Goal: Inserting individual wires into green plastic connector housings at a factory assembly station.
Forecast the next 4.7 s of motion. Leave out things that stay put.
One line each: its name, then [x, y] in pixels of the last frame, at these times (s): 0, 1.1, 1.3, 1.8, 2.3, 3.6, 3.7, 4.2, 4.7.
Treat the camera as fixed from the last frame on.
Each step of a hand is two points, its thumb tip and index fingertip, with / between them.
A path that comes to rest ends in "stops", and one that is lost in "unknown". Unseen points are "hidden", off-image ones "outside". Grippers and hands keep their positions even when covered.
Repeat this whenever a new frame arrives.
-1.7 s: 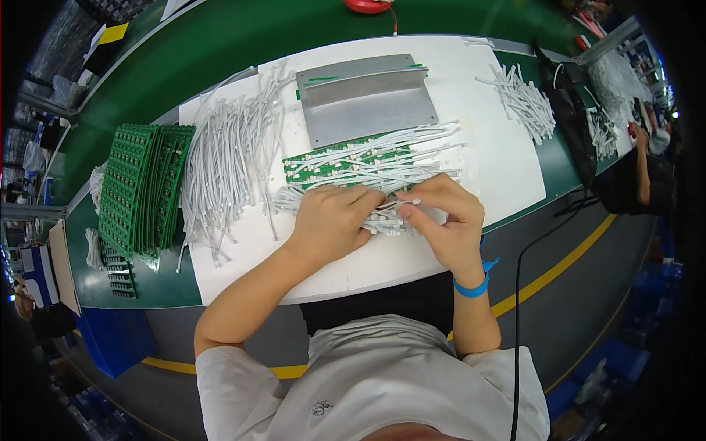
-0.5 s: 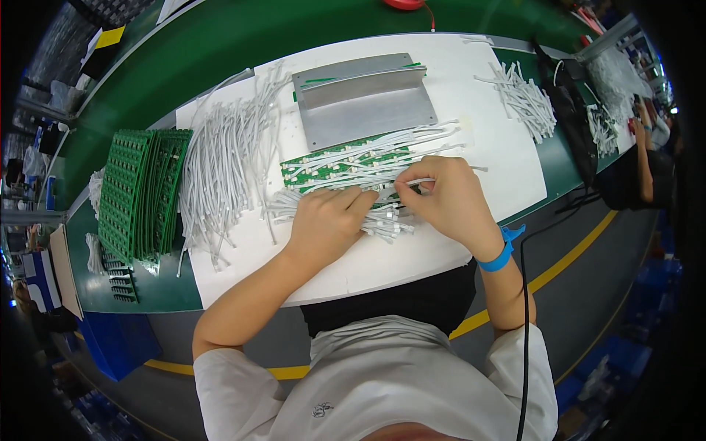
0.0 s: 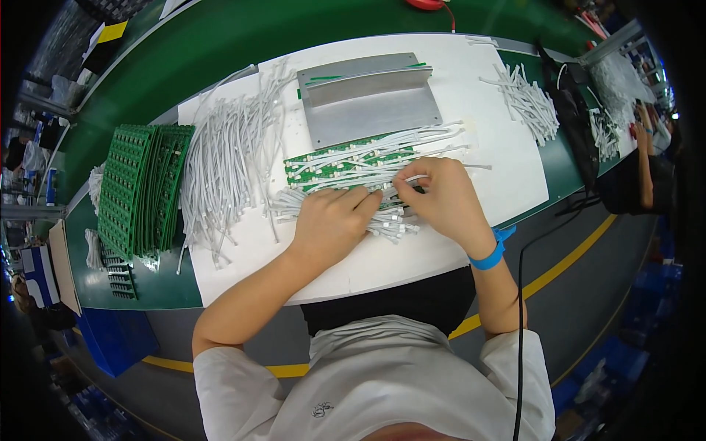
white wire with plug: hidden hidden hidden [385, 218] [475, 215] [441, 187] [442, 187] [432, 189] [429, 194]
left hand: [358, 221]/[378, 198] [362, 222]/[370, 204] [364, 220]/[369, 205] [367, 222]/[371, 207] [375, 225]/[387, 197] [366, 222]/[381, 205] [367, 222]/[381, 205] [362, 221]/[378, 209] [369, 222]/[378, 206]
right hand: [399, 185]/[401, 183] [395, 190]/[396, 185] [404, 185]/[405, 180] [409, 230]/[411, 216] [521, 200]/[496, 207] [405, 200]/[406, 195] [405, 200]/[406, 196] [397, 198]/[399, 198] [433, 223]/[431, 207]

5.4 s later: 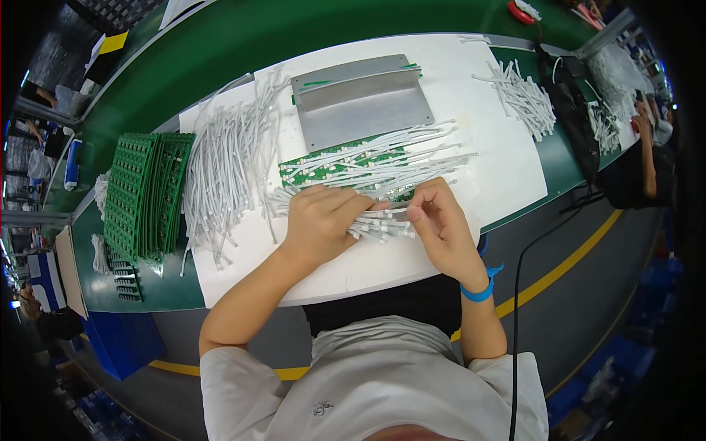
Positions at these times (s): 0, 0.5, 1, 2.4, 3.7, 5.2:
green circuit board panel with wires: [345, 176] [345, 176] [345, 176] [345, 176] [345, 176] [353, 195]
white wire with plug: [376, 213] [398, 198] [461, 196] [434, 207] [434, 204] hidden
left hand: [369, 223]/[373, 205] [363, 224]/[373, 202] [366, 225]/[379, 203] [369, 229]/[375, 222] [371, 228]/[368, 223] [345, 206]/[363, 182]
right hand: [410, 214]/[411, 209] [417, 201]/[406, 182] [480, 193]/[475, 193] [398, 210]/[404, 208] [395, 211]/[400, 210] [496, 134]/[478, 135]

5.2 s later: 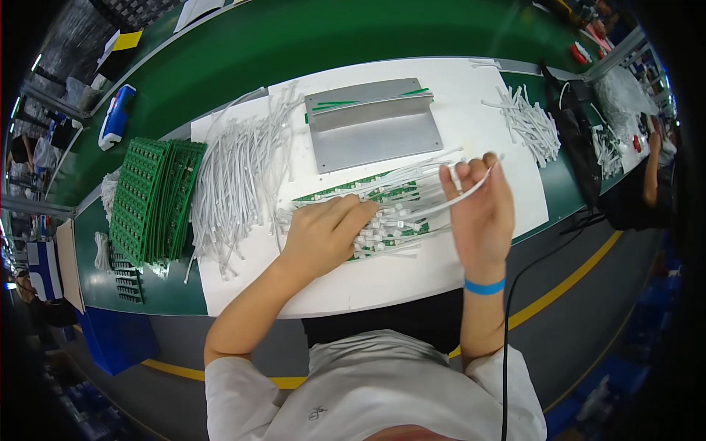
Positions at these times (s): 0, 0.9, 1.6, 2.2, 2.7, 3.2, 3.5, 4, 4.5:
bundle of white wires: [344, 222] [350, 203] [346, 206] [345, 204] [344, 205] [343, 205] [343, 206] [343, 200] [334, 198]
white wire with plug: [453, 201] [453, 153] [444, 163] [439, 165] [439, 166] [438, 166] [437, 167] hidden hidden
left hand: [351, 226]/[370, 204] [375, 215]/[389, 177] [361, 206]/[389, 173] [363, 204]/[384, 175] [363, 204]/[383, 174] [365, 204]/[382, 174] [361, 204]/[382, 175] [358, 213]/[380, 177] [353, 207]/[360, 179]
right hand: [500, 163]/[483, 164] [414, 160]/[416, 161] [411, 169]/[413, 168] [406, 169]/[409, 166] [407, 171]/[409, 169] [404, 170]/[408, 171] [400, 170]/[405, 170] [404, 146]/[405, 140] [402, 199]/[387, 180]

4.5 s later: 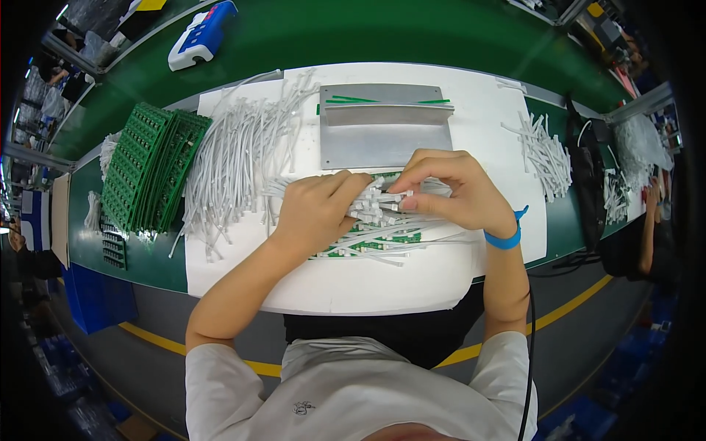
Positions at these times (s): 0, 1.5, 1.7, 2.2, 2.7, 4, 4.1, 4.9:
bundle of white wires: [334, 197] [349, 206] [336, 199] [329, 203] [361, 219] stops
white wire with plug: [375, 197] [395, 178] [428, 160] [475, 146] [481, 171] [464, 188] [467, 185] [462, 181]
left hand: [352, 209]/[364, 183] [378, 217]/[377, 203] [356, 213]/[365, 205] [362, 189]/[368, 186] [371, 235]/[418, 200] [372, 235]/[414, 185] [373, 234]/[413, 183] [371, 234]/[411, 190]
right hand: [404, 212]/[392, 190] [407, 161]/[413, 159] [455, 124]/[443, 127] [448, 130]/[443, 124] [454, 178]/[449, 174] [436, 190]/[437, 189] [438, 186]/[439, 185] [432, 185]/[433, 185]

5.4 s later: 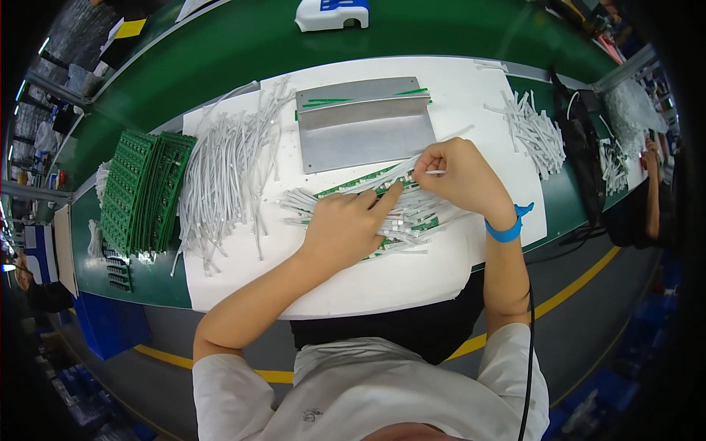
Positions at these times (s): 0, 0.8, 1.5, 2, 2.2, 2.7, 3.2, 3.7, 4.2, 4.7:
white wire with plug: hidden hidden hidden hidden [393, 229] [453, 229] [468, 196] [461, 186] stops
left hand: [367, 231]/[400, 185] [375, 233]/[400, 185] [370, 230]/[399, 186] [363, 238]/[389, 205] [367, 236]/[389, 210] [375, 247]/[394, 226] [372, 239]/[403, 203] [367, 239]/[404, 199] stops
right hand: [423, 177]/[424, 176] [418, 176]/[420, 174] [415, 176]/[418, 176] [448, 228]/[444, 206] [418, 237]/[418, 222] [482, 237]/[472, 230] [434, 192]/[436, 186] [425, 193]/[426, 189] stops

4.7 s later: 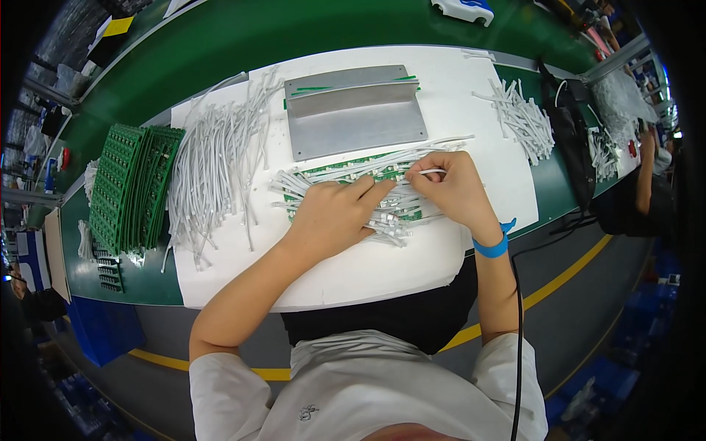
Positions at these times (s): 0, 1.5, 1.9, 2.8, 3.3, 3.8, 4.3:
white wire with plug: hidden [377, 220] [437, 206] [459, 189] [453, 188] [449, 188] [447, 187]
left hand: [357, 226]/[392, 185] [361, 225]/[382, 192] [381, 218]/[392, 202] [373, 224]/[388, 192] [371, 224]/[391, 196] [367, 223]/[391, 195] [366, 222]/[390, 195]
right hand: [411, 178]/[412, 177] [400, 225]/[400, 215] [485, 192]/[474, 190] [428, 183]/[430, 182] [419, 190]/[421, 186] stops

